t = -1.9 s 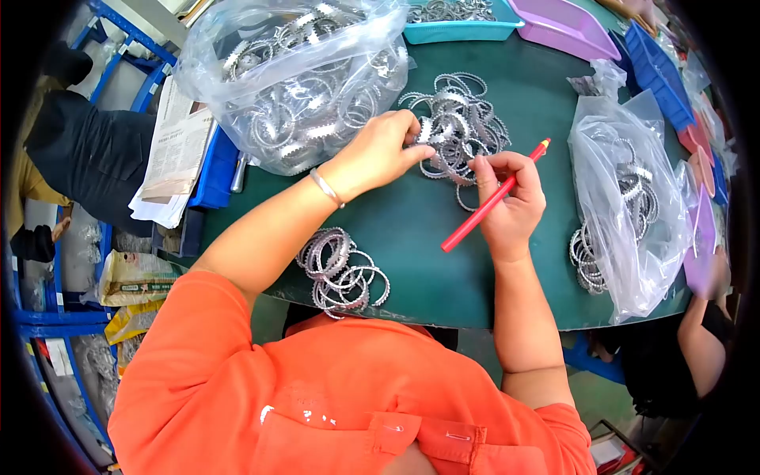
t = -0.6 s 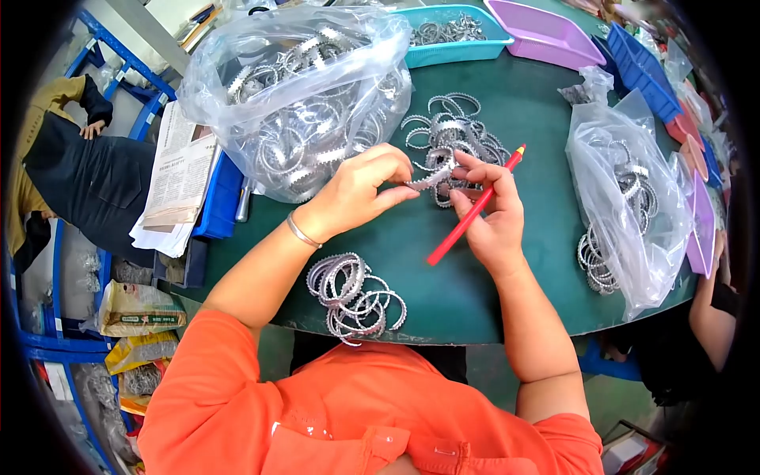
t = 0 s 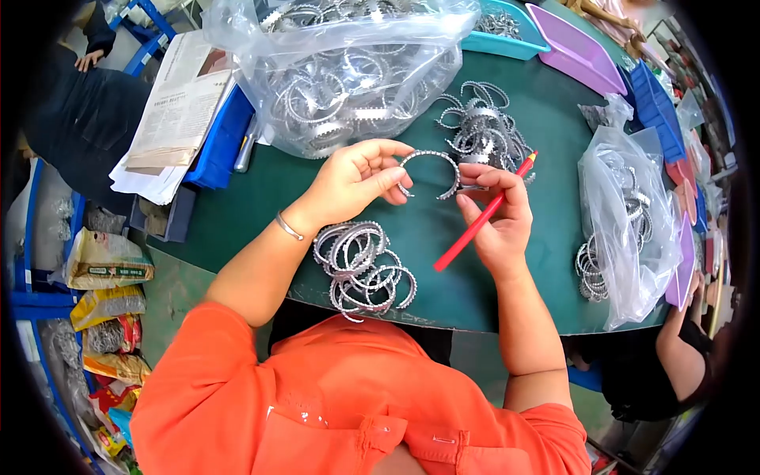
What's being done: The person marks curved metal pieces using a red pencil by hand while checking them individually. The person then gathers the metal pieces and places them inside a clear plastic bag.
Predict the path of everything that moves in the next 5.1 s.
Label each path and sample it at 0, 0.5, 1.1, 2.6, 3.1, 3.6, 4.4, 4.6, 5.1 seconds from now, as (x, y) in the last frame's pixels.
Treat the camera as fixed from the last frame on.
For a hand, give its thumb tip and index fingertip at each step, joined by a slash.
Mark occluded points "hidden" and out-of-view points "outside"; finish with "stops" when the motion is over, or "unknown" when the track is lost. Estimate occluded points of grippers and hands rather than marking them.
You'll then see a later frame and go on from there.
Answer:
red pencil: (486, 211) (481, 214) (484, 217) (539, 149) (556, 146) (572, 142) (538, 205) (542, 273) (487, 248)
toothed silver cuff bracelet: hidden hidden hidden hidden hidden (463, 156) (450, 246) stops
tangled bunch of silver bracelets: (484, 131) (484, 131) (484, 131) (497, 131) (500, 126) (507, 117) (477, 132) stops
small metal clasp piece: hidden hidden hidden hidden hidden (505, 167) (524, 186) (521, 264) hidden
left hand: (399, 171)/(410, 151) (396, 183)/(410, 160) (397, 183)/(405, 185) (404, 208)/(411, 203) (405, 214)/(412, 209) stops
right hand: (460, 200)/(480, 177) (455, 203)/(476, 178) (457, 200)/(476, 177) (532, 142)/(539, 138) (539, 121)/(557, 131) (551, 109)/(569, 123) (525, 194)/(542, 197) (528, 264)/(545, 262) (473, 247)/(487, 239)

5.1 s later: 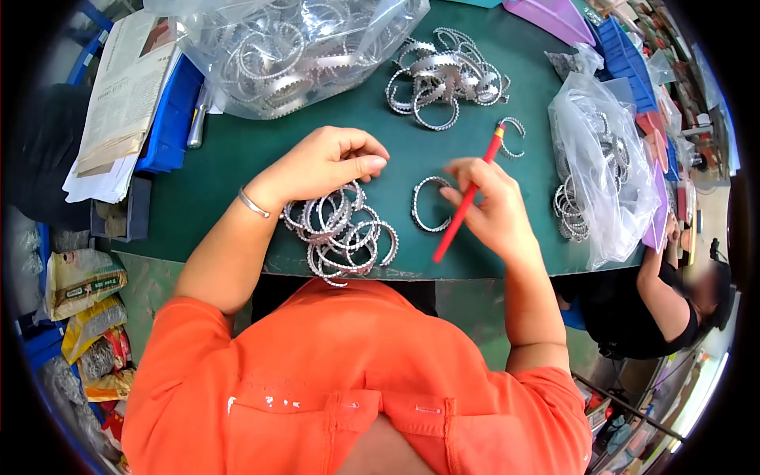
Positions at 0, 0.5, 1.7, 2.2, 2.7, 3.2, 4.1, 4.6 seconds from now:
red pencil: (469, 194) (465, 167) (535, 140) (547, 137) (459, 150) (481, 151) (455, 155) (454, 155)
toothed silver cuff bracelet: hidden hidden (499, 116) (513, 96) (397, 140) (387, 128) stops
toothed silver cuff bracelet: (433, 203) (430, 172) (424, 173) stops
tangled bunch of silver bracelets: (449, 77) (449, 77) (458, 91) (468, 102) (459, 88) stops
left hand: (379, 164)/(385, 161) (380, 165)/(384, 161) (380, 163)/(387, 167) (377, 163)/(386, 167) (371, 152)/(380, 125) (353, 115)/(363, 113) (351, 112)/(363, 115) (344, 103)/(362, 112)
right hand: (453, 193)/(469, 184) (457, 158)/(472, 153) (520, 111)/(533, 116) (535, 100)/(548, 107) (424, 121)/(440, 123) (435, 127)/(455, 124) (408, 157)/(441, 129) (404, 159)/(438, 132)

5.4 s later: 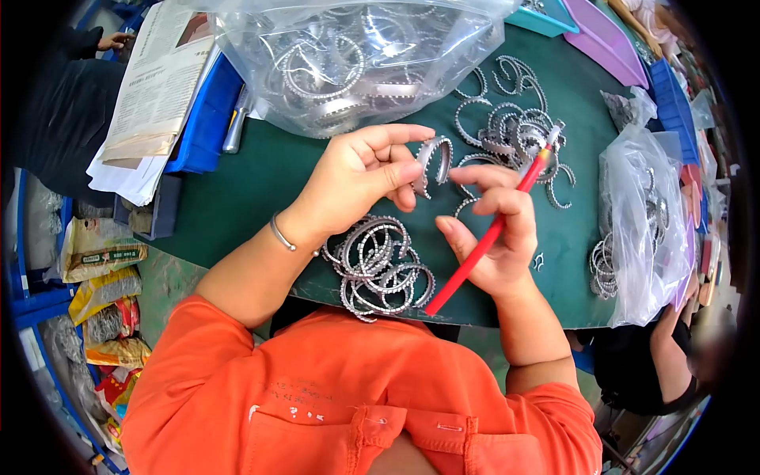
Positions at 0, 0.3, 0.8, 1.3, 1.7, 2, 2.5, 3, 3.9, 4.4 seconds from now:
red pencil: (492, 232) (503, 228) (513, 216) (510, 210) (513, 211) (518, 215) (509, 217) (527, 238) (512, 212) (496, 217)
toothed silver cuff bracelet: (433, 164) (448, 186) (445, 170) (447, 169) (448, 170) (451, 173) (449, 178) (451, 194) (456, 176) (454, 181)
left hand: (420, 166)/(429, 135) (420, 198)/(439, 150) (422, 177)/(430, 148) (420, 198)/(435, 133) (417, 198)/(436, 134) (415, 180)/(431, 139) (415, 192)/(441, 157) (423, 196)/(433, 168) (411, 182)/(417, 149) (415, 190)/(434, 155)
right hand: (438, 222)/(478, 206) (464, 209)/(497, 198) (476, 200)/(511, 182) (469, 203)/(507, 178) (469, 206)/(509, 181) (479, 200)/(503, 168) (480, 190)/(488, 172) (470, 226)/(517, 217) (477, 199)/(509, 175) (454, 207)/(483, 186)

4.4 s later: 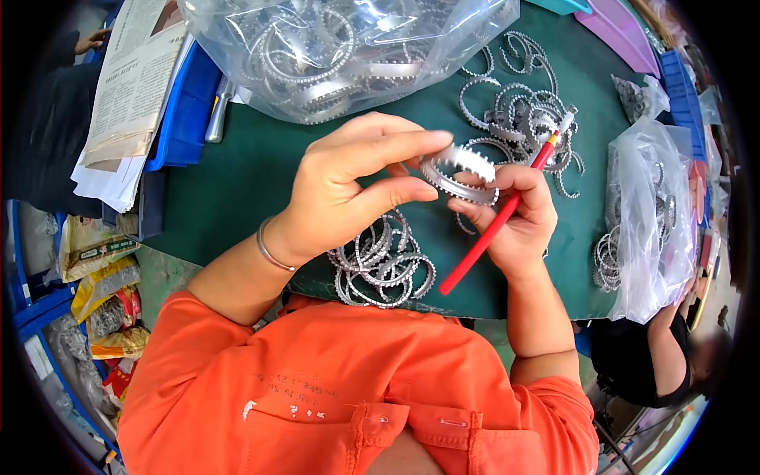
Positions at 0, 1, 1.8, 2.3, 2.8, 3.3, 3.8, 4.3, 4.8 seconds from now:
red pencil: (503, 214) (549, 229) (551, 251) (537, 248) (521, 254) (539, 277) (537, 313) (518, 277) (498, 281)
toothed silver cuff bracelet: (460, 175) (459, 186) (456, 171) (457, 179) (447, 173) (432, 166) (455, 172) stops
left hand: (415, 185)/(438, 148) (420, 190)/(443, 158) (419, 185)/(435, 150) (417, 186)/(434, 161) (419, 180)/(426, 162) (416, 181)/(420, 155) (428, 192)/(436, 168) stops
right hand: (458, 200)/(491, 180) (503, 194)/(516, 209) (520, 205)/(533, 219) (488, 196)/(504, 217) (472, 203)/(497, 216) (493, 243)/(513, 244) (516, 310)/(504, 266) (500, 226)/(503, 234) (480, 227)/(481, 237)

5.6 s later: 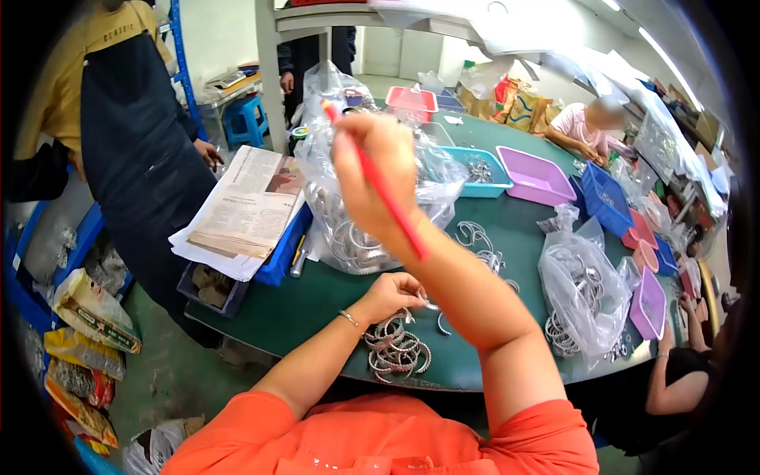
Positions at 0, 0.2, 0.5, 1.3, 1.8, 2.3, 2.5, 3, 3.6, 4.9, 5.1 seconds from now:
red pencil: (375, 180) (398, 148) (348, 179) (511, 265) (486, 314) (483, 314) (485, 318) (486, 316) (462, 320) (455, 303) (459, 300)
toothed silver cuff bracelet: (425, 299) (434, 294) (427, 299) (433, 293) (431, 293) (431, 293) (433, 292) (428, 290) (427, 294) (423, 285) (444, 275)
left hand: (422, 301)/(424, 292) (421, 303)/(422, 294) (420, 302)/(423, 291) (419, 302)/(420, 291) (419, 301)/(421, 291) (419, 302)/(421, 292) (420, 302)/(421, 292) (416, 298)/(417, 288) (416, 297)/(418, 284) (415, 289)/(415, 272) (404, 276)/(403, 269)
right hand: (346, 139)/(342, 126) (369, 107)/(372, 99) (321, 141)/(322, 136) (493, 243)/(493, 240) (478, 294)/(479, 290) (475, 294)/(477, 291) (478, 298)/(478, 295) (480, 298)/(481, 293) (442, 310)/(455, 297) (433, 296)/(444, 284) (443, 288)/(452, 281)

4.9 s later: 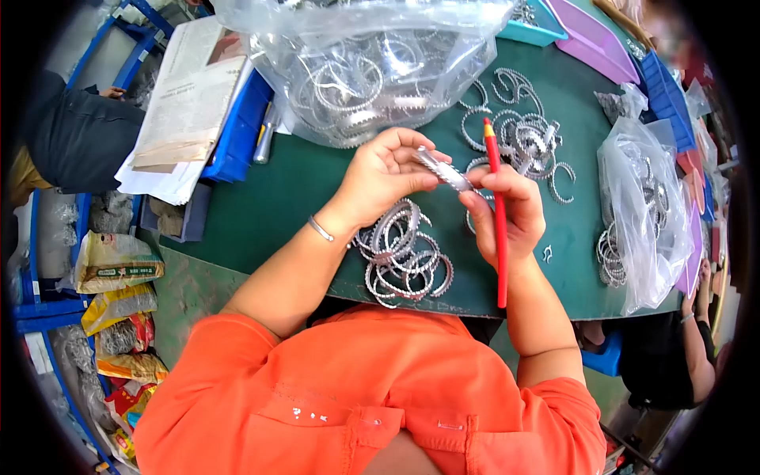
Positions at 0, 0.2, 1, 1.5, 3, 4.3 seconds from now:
red pencil: (499, 214) (504, 206) (523, 212) hidden hidden hidden
toothed silver cuff bracelet: (444, 171) (481, 159) (505, 185) hidden hidden hidden
left hand: (432, 175)/(432, 146) (412, 156)/(411, 142) unknown
right hand: (461, 194)/(483, 178) (479, 179)/(495, 171) (497, 192)/(517, 181) unknown

